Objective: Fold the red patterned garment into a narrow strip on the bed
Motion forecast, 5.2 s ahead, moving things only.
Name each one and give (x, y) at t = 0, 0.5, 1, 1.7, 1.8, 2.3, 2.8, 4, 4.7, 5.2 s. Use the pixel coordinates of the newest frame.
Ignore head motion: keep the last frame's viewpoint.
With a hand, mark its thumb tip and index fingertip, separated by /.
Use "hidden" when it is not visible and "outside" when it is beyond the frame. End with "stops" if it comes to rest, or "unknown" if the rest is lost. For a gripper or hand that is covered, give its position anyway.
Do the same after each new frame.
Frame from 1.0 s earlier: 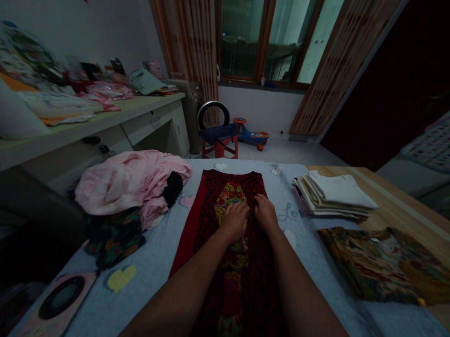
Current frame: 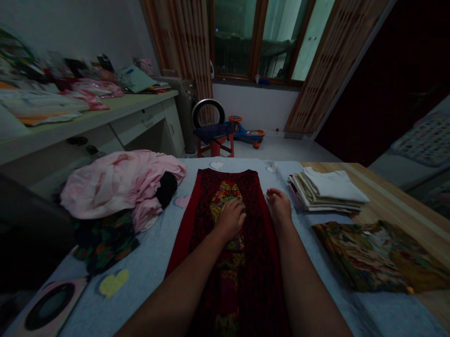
left hand: (244, 215)/(247, 211) (243, 216)/(247, 210) (247, 208)/(244, 209) (251, 209)/(247, 211) (251, 208)/(248, 209) (246, 211)/(246, 205) (246, 220)/(247, 207) (248, 220)/(248, 210) (245, 221)/(252, 212) (250, 227)/(250, 213)
right hand: (271, 196)/(270, 191) (270, 199)/(272, 195) (273, 210)/(270, 205) (274, 210)/(268, 207) (273, 210)/(267, 207) (267, 214)/(262, 211) (272, 214)/(265, 209) (262, 213)/(258, 205) stops

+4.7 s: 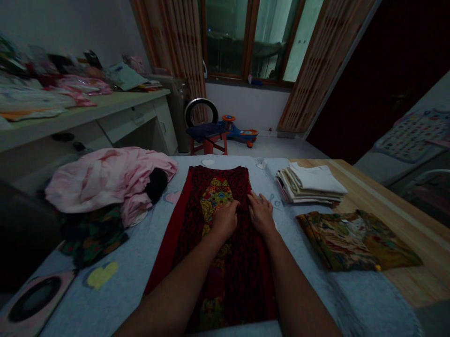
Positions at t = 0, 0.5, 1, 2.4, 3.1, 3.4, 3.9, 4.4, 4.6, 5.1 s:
left hand: (234, 214)/(240, 206) (238, 219)/(238, 207) (237, 247)/(241, 243) (249, 267)/(255, 264) (243, 260)/(248, 253) (242, 256)/(242, 240) (238, 254)/(241, 239) (239, 252)/(244, 242) (243, 256)/(247, 250) (243, 277)/(247, 254)
right hand: (251, 207)/(246, 197) (248, 208)/(246, 198) (248, 207)/(247, 197) (251, 206)/(250, 197) (245, 208)/(241, 203) (246, 208)/(244, 200) (251, 212)/(249, 202) (252, 240)/(245, 231) (252, 252)/(245, 240) (252, 267)/(242, 251)

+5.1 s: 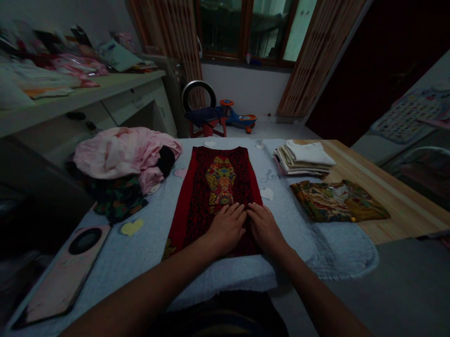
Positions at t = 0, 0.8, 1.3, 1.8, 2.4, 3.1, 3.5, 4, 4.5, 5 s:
left hand: (245, 227)/(248, 212) (242, 244)/(246, 218) (243, 244)/(247, 217) (243, 244)/(247, 220) (240, 245)/(248, 231) (203, 203)/(206, 194) (206, 204)/(207, 193) (212, 206)/(210, 193) (203, 205)/(205, 201) (204, 204)/(202, 193)
right hand: (252, 221)/(244, 210) (251, 221)/(242, 208) (238, 199)/(231, 190) (237, 192)/(233, 192) (212, 190)/(206, 181) (208, 189)/(210, 186) (209, 186)/(210, 185) (211, 185)/(211, 184) (206, 190)/(204, 190) (209, 187)/(206, 183)

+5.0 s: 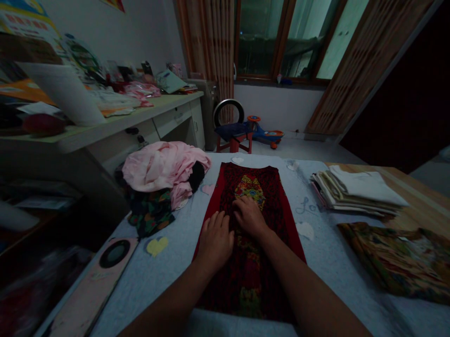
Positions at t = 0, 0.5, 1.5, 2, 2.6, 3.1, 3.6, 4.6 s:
left hand: (230, 231)/(229, 216) (225, 207)/(227, 202) (225, 196)/(232, 193) (224, 201)/(233, 195) (224, 197)/(229, 195) (222, 200)/(228, 197) (226, 196)/(232, 194) (226, 199)/(234, 190)

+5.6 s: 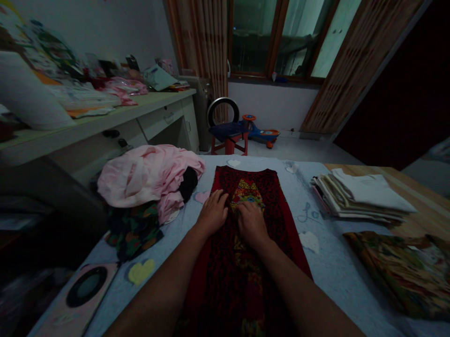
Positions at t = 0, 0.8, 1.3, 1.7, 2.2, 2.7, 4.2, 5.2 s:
right hand: (240, 214)/(235, 211) (239, 216)/(237, 203) (242, 201)/(239, 201) (236, 195)/(235, 194) (229, 201)/(228, 191) (230, 200)/(226, 192) (260, 192)/(264, 184) (256, 192)/(261, 183)

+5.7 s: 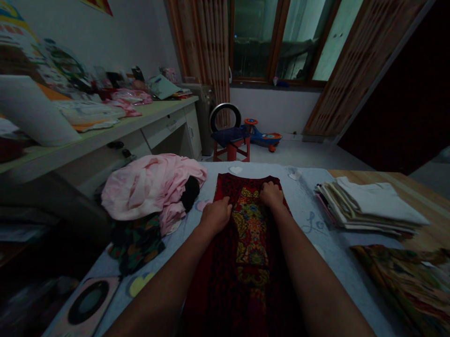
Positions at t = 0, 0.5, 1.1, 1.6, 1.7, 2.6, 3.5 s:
left hand: (230, 205)/(229, 203) (224, 192)/(225, 193) (227, 192)/(232, 185) (237, 193)/(232, 184) (237, 193)/(232, 184) (242, 198)/(239, 186) (248, 203)/(246, 190)
right hand: (263, 190)/(263, 189) (265, 192)/(264, 189) (265, 191)/(263, 189) (263, 193)/(261, 185) (263, 193)/(261, 184) (259, 191)/(256, 186) (252, 194)/(249, 187)

